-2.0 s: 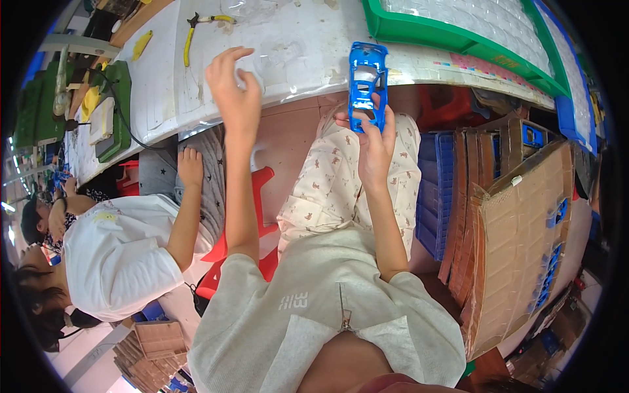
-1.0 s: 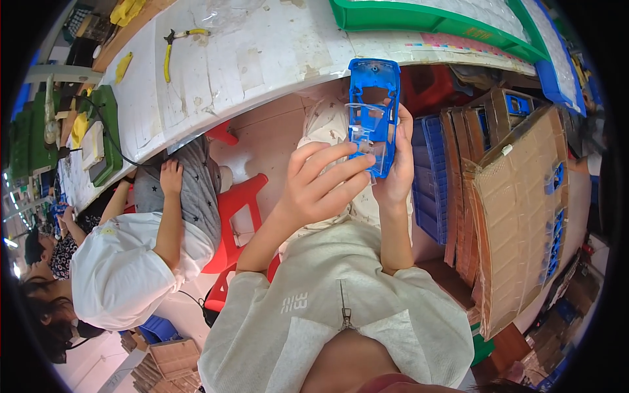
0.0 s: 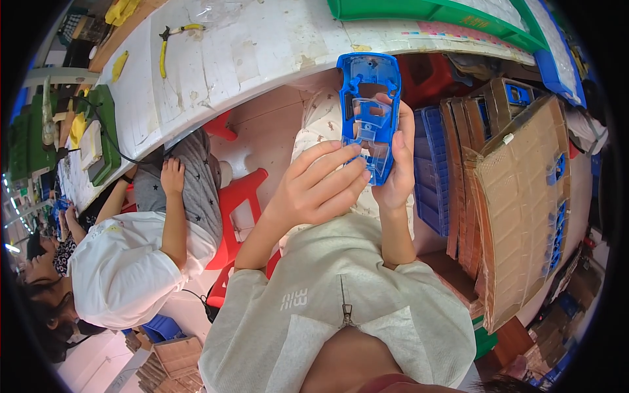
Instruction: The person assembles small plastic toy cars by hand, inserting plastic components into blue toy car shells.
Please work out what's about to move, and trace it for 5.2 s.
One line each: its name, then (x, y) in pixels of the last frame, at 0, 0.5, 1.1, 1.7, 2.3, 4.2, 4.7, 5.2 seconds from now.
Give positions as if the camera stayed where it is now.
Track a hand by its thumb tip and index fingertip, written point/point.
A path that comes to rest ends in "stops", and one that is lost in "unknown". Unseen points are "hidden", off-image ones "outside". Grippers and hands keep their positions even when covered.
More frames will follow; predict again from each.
blue toy car shell: (370, 116) (360, 118) (352, 130) (368, 136) (353, 129) (139, 90) (134, 96) (134, 96)
clear plastic window insert: (371, 133) (364, 126) (359, 133) (368, 134) (358, 129) hidden hidden hidden
blue toy car shell: (557, 168) (557, 168) (557, 168) (557, 168) (557, 168) (557, 173) (556, 165) (568, 178)
clear plastic window insert: hidden hidden hidden hidden hidden hidden (205, 18) (269, 36)
left hand: (356, 176)/(363, 176) (368, 171)/(369, 161) (346, 117)/(340, 103) (366, 122)/(357, 113) (349, 111)/(342, 104) (150, 89)/(134, 95) (207, 19)/(195, 15) (267, 43)/(268, 39)
right hand: (405, 127)/(389, 92) (395, 135)/(379, 97) (389, 142)/(371, 99) (376, 125)/(377, 125) (363, 143)/(358, 119) (559, 176)/(567, 178) (558, 163)/(561, 167) (568, 175)/(572, 185)

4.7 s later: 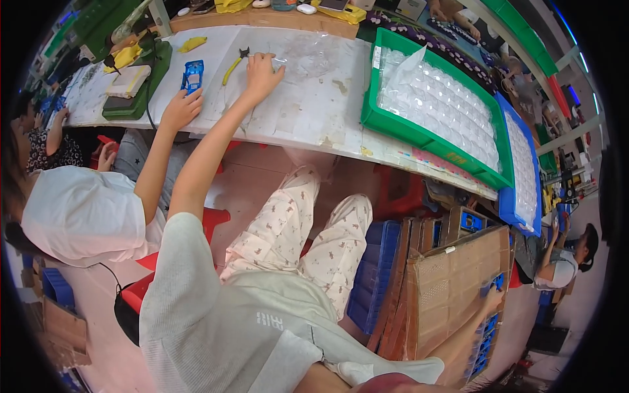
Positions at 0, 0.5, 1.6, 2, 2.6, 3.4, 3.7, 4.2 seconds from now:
blue toy car shell: (493, 285) (504, 295) (393, 286) (394, 265) (393, 251) (391, 253) (385, 253) (380, 253)
clear plastic window insert: (278, 65) (316, 111) (333, 146) (357, 211) (378, 265) (386, 268) (382, 264) (375, 266)
left hand: (279, 66)/(274, 57) (311, 115)/(313, 113) (338, 162)/(339, 154) (340, 231)/(349, 230) (347, 281)/(359, 279) (358, 288)/(373, 288) (355, 285)/(373, 283) (361, 269)/(357, 230)
right hand: (496, 284)/(499, 288) (504, 293)/(507, 301) (412, 292)/(392, 261) (414, 276)/(387, 241) (365, 248)/(407, 269) (359, 243)/(401, 275) (356, 242)/(396, 272) (345, 250)/(389, 278)

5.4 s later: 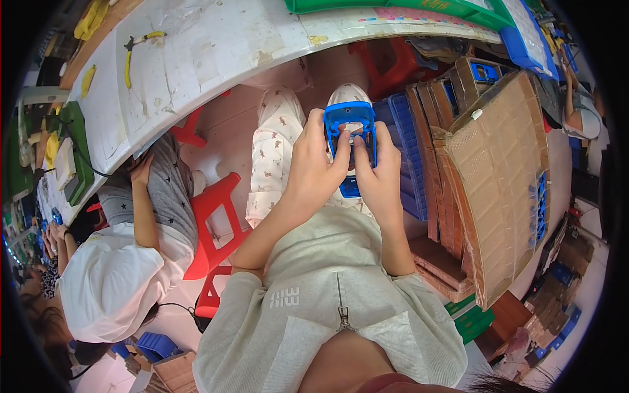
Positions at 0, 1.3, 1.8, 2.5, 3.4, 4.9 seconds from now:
blue toy car shell: (350, 145) (343, 141) (335, 142) (127, 98) (111, 114) (111, 114)
clear plastic window insert: (351, 143) (344, 139) (336, 138) hidden hidden hidden
blue toy car shell: hidden hidden hidden (546, 187) (538, 182) (392, 154)
clear plastic window insert: hidden hidden hidden hidden (162, 32) (259, 54)
left hand: (347, 133)/(334, 126) (350, 148)/(345, 126) (343, 147)/(342, 139) (144, 100)/(125, 107) (174, 42)/(171, 35) (242, 69)/(247, 59)
right hand: (359, 138)/(360, 141) (357, 150)/(355, 144) (352, 154)/(349, 144) (528, 174)/(535, 172) (537, 180)/(538, 192) (415, 143)/(377, 129)

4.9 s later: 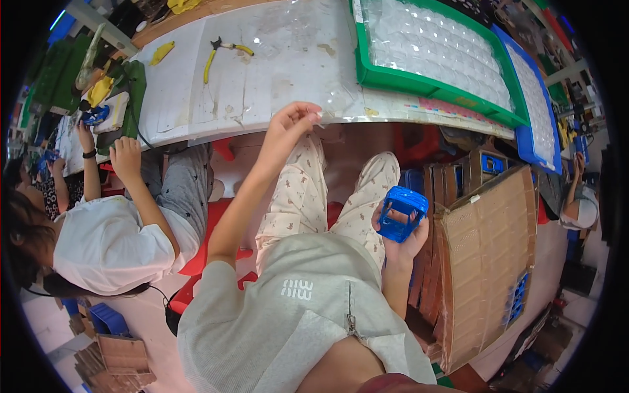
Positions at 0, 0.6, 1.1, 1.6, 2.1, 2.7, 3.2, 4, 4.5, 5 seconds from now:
blue toy car shell: (401, 213) (420, 220) (381, 226) (409, 212) (405, 211) (407, 201) (401, 203) (398, 207) (392, 204) (392, 204)
clear plastic window insert: (329, 110) (390, 182) (380, 184) (360, 133) (361, 158) (398, 220) (400, 210) (397, 209) (389, 205) (389, 204)
left hand: (314, 117)/(318, 110) (358, 181)/(359, 181) (384, 173)/(382, 175) (356, 147)/(359, 144) (356, 179)/(356, 177) (370, 242)/(374, 239) (378, 237)/(383, 233) (393, 202)/(391, 171) (389, 195)/(390, 185) (389, 195)/(391, 185)
right hand: (420, 210)/(395, 193) (442, 219)/(401, 185) (412, 221)/(377, 198) (433, 218)/(414, 192) (426, 217)/(410, 196) (426, 212)/(410, 187) (419, 216)/(411, 190) (418, 218)/(403, 190) (393, 201)/(394, 194) (395, 199)/(393, 196)

